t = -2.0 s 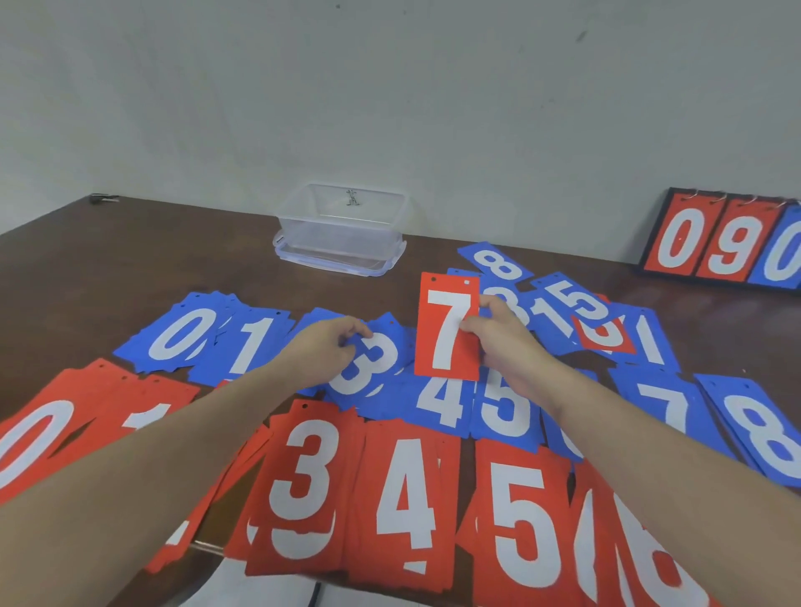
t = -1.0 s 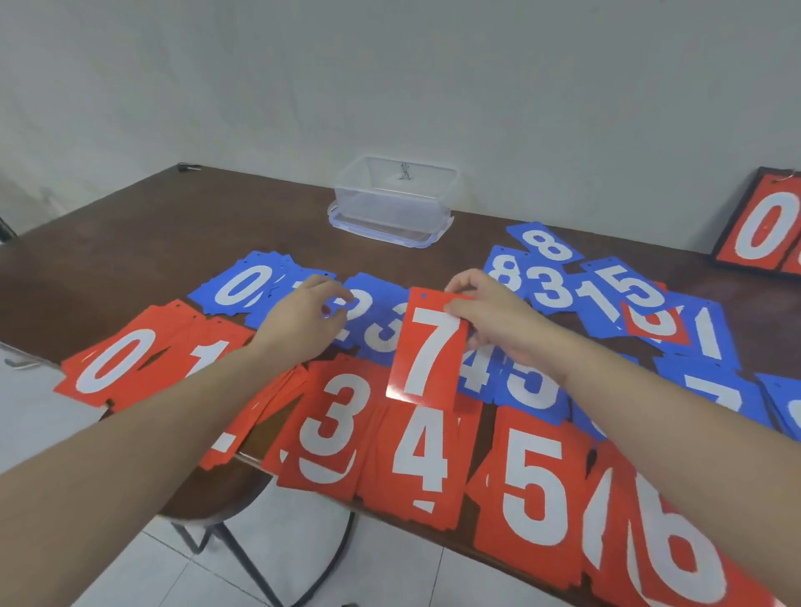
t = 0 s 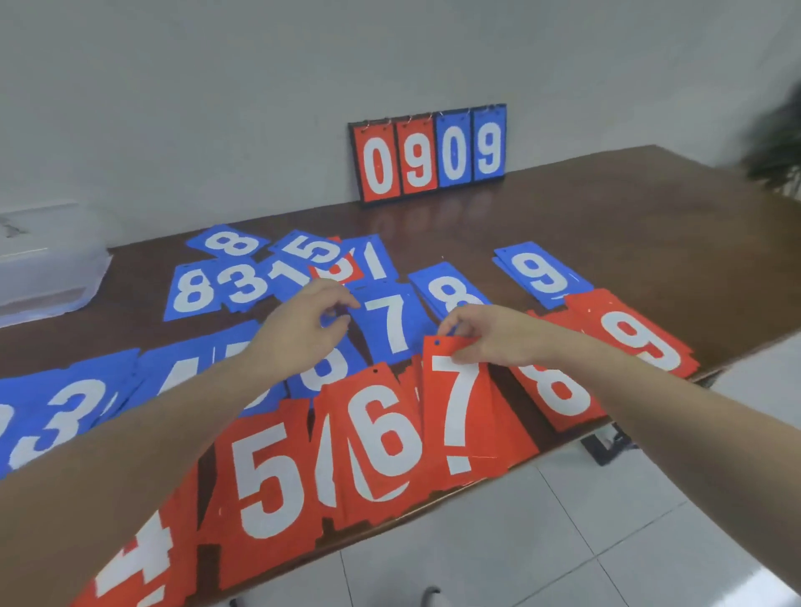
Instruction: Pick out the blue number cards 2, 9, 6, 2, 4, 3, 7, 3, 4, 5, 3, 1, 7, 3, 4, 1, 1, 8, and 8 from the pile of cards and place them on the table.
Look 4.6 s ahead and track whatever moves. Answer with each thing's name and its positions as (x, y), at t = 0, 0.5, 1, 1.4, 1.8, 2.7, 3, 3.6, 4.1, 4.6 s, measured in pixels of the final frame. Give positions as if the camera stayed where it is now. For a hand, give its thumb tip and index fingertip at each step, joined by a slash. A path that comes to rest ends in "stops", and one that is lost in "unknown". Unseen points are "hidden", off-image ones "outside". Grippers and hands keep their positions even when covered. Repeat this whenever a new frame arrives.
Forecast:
red number 7 card: (456, 394) (476, 396) stops
blue number 3 card: (240, 284) (240, 284) (240, 284) (242, 285) (247, 285) (116, 330) (12, 385) (79, 416) stops
blue number 5 card: (309, 250) (309, 250) (309, 250) (308, 248) (314, 250) (263, 266) (211, 306) (191, 345) (262, 347) (254, 366)
left hand: (345, 318)/(357, 308) (328, 305)/(332, 288) (250, 280)/(243, 259) (251, 292)/(233, 263) (251, 287)/(233, 263) (99, 336)/(84, 278) outside (51, 398)/(57, 361) (145, 364)/(160, 346) (174, 343)/(187, 329)
right hand: (455, 359)/(442, 343) (395, 310)/(388, 297) (327, 253)/(316, 233) (306, 256)/(297, 229) (310, 270)/(291, 224) (264, 254)/(266, 218) (213, 279)/(210, 269) (205, 322)/(196, 285) (273, 307)/(275, 283) (265, 321)/(270, 295)

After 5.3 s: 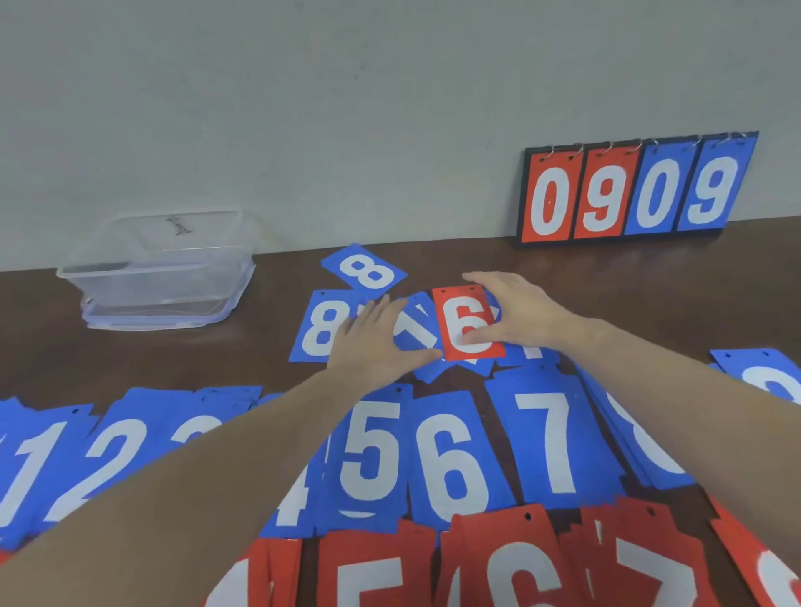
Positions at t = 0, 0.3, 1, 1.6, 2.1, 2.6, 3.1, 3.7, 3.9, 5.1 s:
red number 6 card: (467, 323) (465, 323) (476, 288) (432, 311) (261, 381) (212, 408) (348, 448) outside outside (520, 591)
blue number 1 card: (417, 328) (414, 329) (414, 310) (341, 351) (87, 429) (51, 461) (51, 453) stops
blue number 1 card: (521, 342) (521, 342) (521, 342) (521, 342) (521, 342) (521, 342) (521, 342) (521, 342) (521, 342) (492, 324)
left hand: (442, 348)/(405, 296) (438, 354)/(404, 306) (416, 312)/(401, 280) (323, 349)/(279, 272) (45, 413)/(50, 356) (13, 438)/(31, 370) (228, 407)/(248, 374) (405, 415)/(428, 391) (422, 411)/(442, 389) (436, 331)/(409, 289)
right hand: (459, 340)/(464, 276) (454, 343)/(454, 274) (466, 318)/(479, 238) (431, 307)/(432, 273) (259, 363)/(274, 297) (205, 389)/(217, 334) (345, 407)/(351, 378) (544, 569)/(538, 538) (544, 567)/(546, 526) (473, 333)/(505, 275)

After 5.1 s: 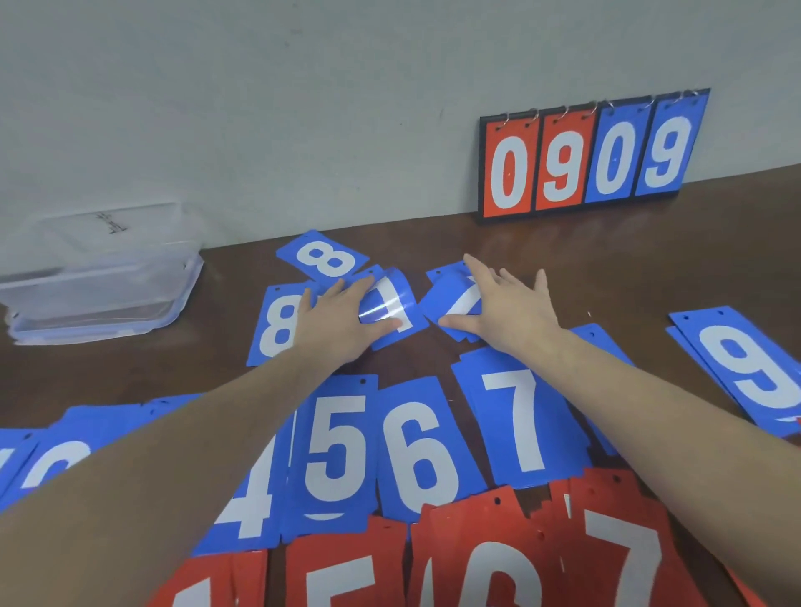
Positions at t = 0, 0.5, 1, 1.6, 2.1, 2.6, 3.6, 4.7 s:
blue number 1 card: (389, 307) (356, 297) (196, 326) outside hidden hidden hidden hidden
blue number 1 card: (456, 304) (440, 281) (276, 348) (31, 421) outside outside stops
blue number 1 card: hidden hidden hidden (325, 315) (325, 315) (325, 315) (382, 299) (114, 342)
blue number 1 card: (476, 287) (476, 287) (476, 287) (476, 287) (476, 287) (476, 287) (468, 302) (278, 336)
left hand: (399, 317)/(370, 274) (356, 318)/(346, 262) (201, 374)/(171, 287) outside outside (128, 380)/(145, 350) (384, 318)/(366, 274) (136, 379)/(63, 278)
right hand: (438, 315)/(467, 252) (417, 310)/(455, 216) (251, 363)/(237, 253) (37, 401)/(10, 324) (27, 414)/(11, 344) (226, 377)/(215, 341) (452, 317)/(438, 257) (271, 304)/(273, 270)

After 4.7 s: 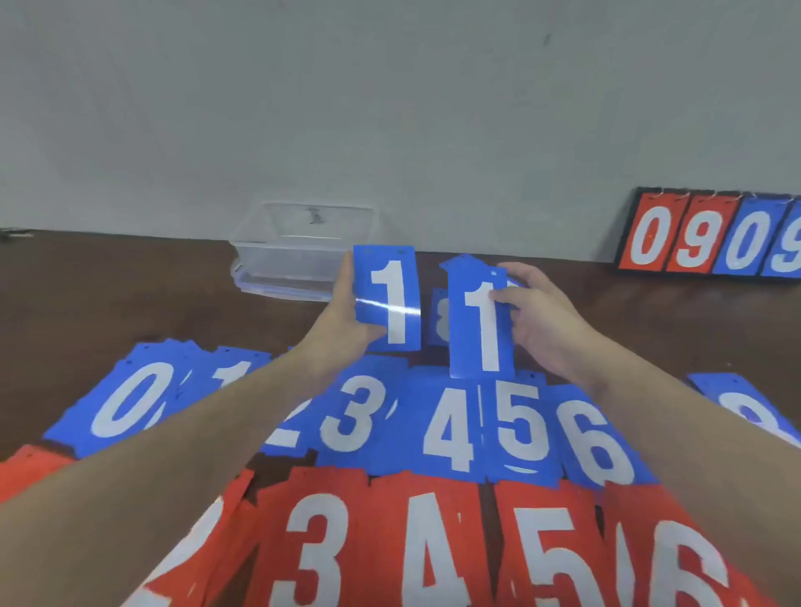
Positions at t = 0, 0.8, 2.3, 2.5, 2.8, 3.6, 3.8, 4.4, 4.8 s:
blue number 1 card: (387, 298) (194, 391) hidden hidden hidden hidden hidden hidden hidden
blue number 1 card: (479, 323) (236, 369) hidden (229, 394) stops
blue number 8 card: (451, 318) (451, 318) (452, 319) (451, 319) (447, 318) (437, 287) (455, 276) (563, 350) (718, 385)
blue number 8 card: (477, 275) (477, 275) (486, 280) (484, 282) (497, 289) (538, 282) (555, 284) (607, 363) (737, 385)
left hand: (385, 329)/(361, 245) (177, 378)/(194, 335) (463, 327)/(455, 292) (463, 332)/(453, 296) (457, 324)/(448, 291) (440, 302)/(428, 249) (462, 303)/(436, 239) (551, 372)/(577, 326) (684, 361)/(685, 335)
right hand: (493, 295)/(493, 271) (259, 340)/(259, 316) (518, 306)/(507, 290) (504, 297)/(494, 279) (501, 293)/(492, 270) (529, 282)/(550, 229) (545, 291)/(576, 240) (623, 358)/(634, 337) (746, 373)/(751, 351)

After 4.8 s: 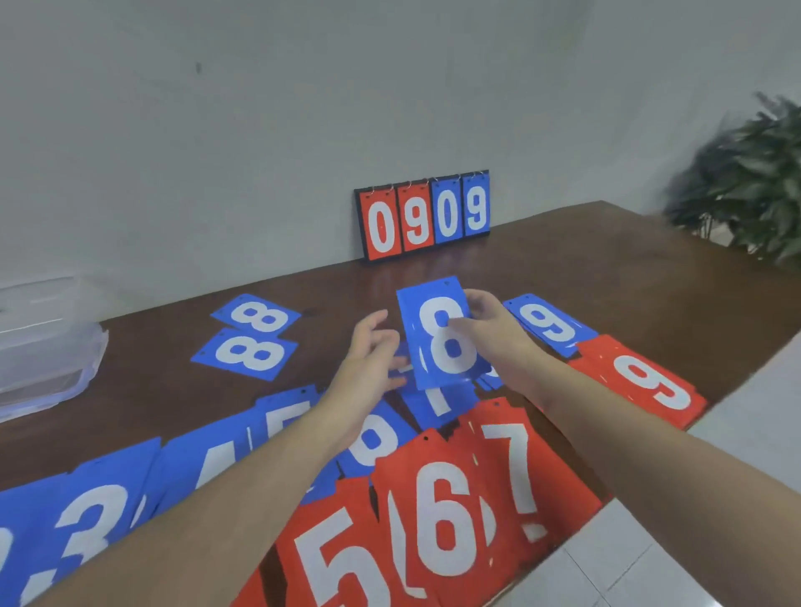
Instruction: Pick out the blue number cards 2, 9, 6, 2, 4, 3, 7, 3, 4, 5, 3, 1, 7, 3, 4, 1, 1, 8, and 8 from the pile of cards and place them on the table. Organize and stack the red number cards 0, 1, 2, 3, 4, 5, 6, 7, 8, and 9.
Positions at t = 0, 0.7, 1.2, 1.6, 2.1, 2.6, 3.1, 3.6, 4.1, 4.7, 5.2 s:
blue number 8 card: (442, 332) (484, 349) (484, 349) (484, 349) (484, 349) (484, 349) (484, 349) hidden hidden hidden hidden
blue number 8 card: (247, 354) (247, 354) (255, 350) (256, 346) (229, 343) (256, 339) (356, 344) (480, 334) (484, 351) hidden hidden
blue number 8 card: (257, 315) (257, 315) (257, 315) (257, 314) (262, 313) (302, 325) (371, 339) (479, 331) hidden hidden hidden
left hand: (393, 330)/(392, 308) (340, 321)/(343, 300) (266, 350)/(215, 331) (270, 357)/(220, 328) (243, 358)/(201, 326) (270, 373)/(215, 307) (363, 373)/(365, 334) (407, 330)/(403, 297) (379, 344)/(378, 316) outside unknown
right hand: (445, 320)/(447, 301) (446, 316)/(438, 297) (305, 319)/(292, 306) (250, 314)/(240, 278) (265, 327)/(240, 276) (299, 336)/(305, 274) (374, 338)/(368, 316) (485, 318)/(485, 285) (467, 324)/(453, 293) (114, 533)/(86, 535) outside

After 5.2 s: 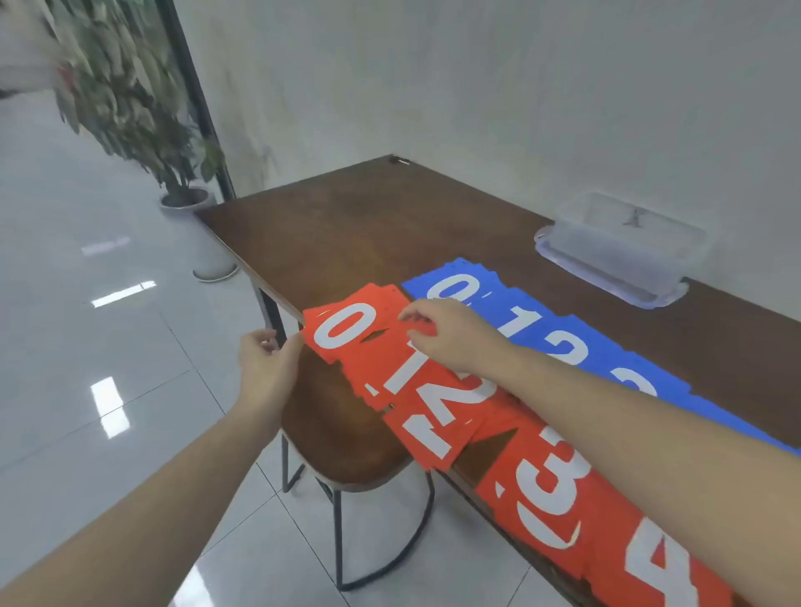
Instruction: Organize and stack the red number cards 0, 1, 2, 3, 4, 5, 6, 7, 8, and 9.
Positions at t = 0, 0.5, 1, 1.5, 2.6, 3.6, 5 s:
stack of red number cards with 0 on top: (344, 324) (318, 334) (287, 328) (344, 362) (345, 376) (403, 426) (464, 463)
left hand: (303, 329)/(278, 331) (307, 326)/(297, 327) (275, 335)/(254, 327) (325, 364)/(292, 355) (336, 409)/(317, 384) (388, 458)/(381, 439) (451, 506)/(420, 466)
right hand: (410, 330)/(399, 320) (353, 323)/(346, 316) (422, 323)/(411, 311) (414, 349)/(419, 368) (486, 404)/(477, 386) (552, 432)/(539, 425) (622, 493)/(598, 458)

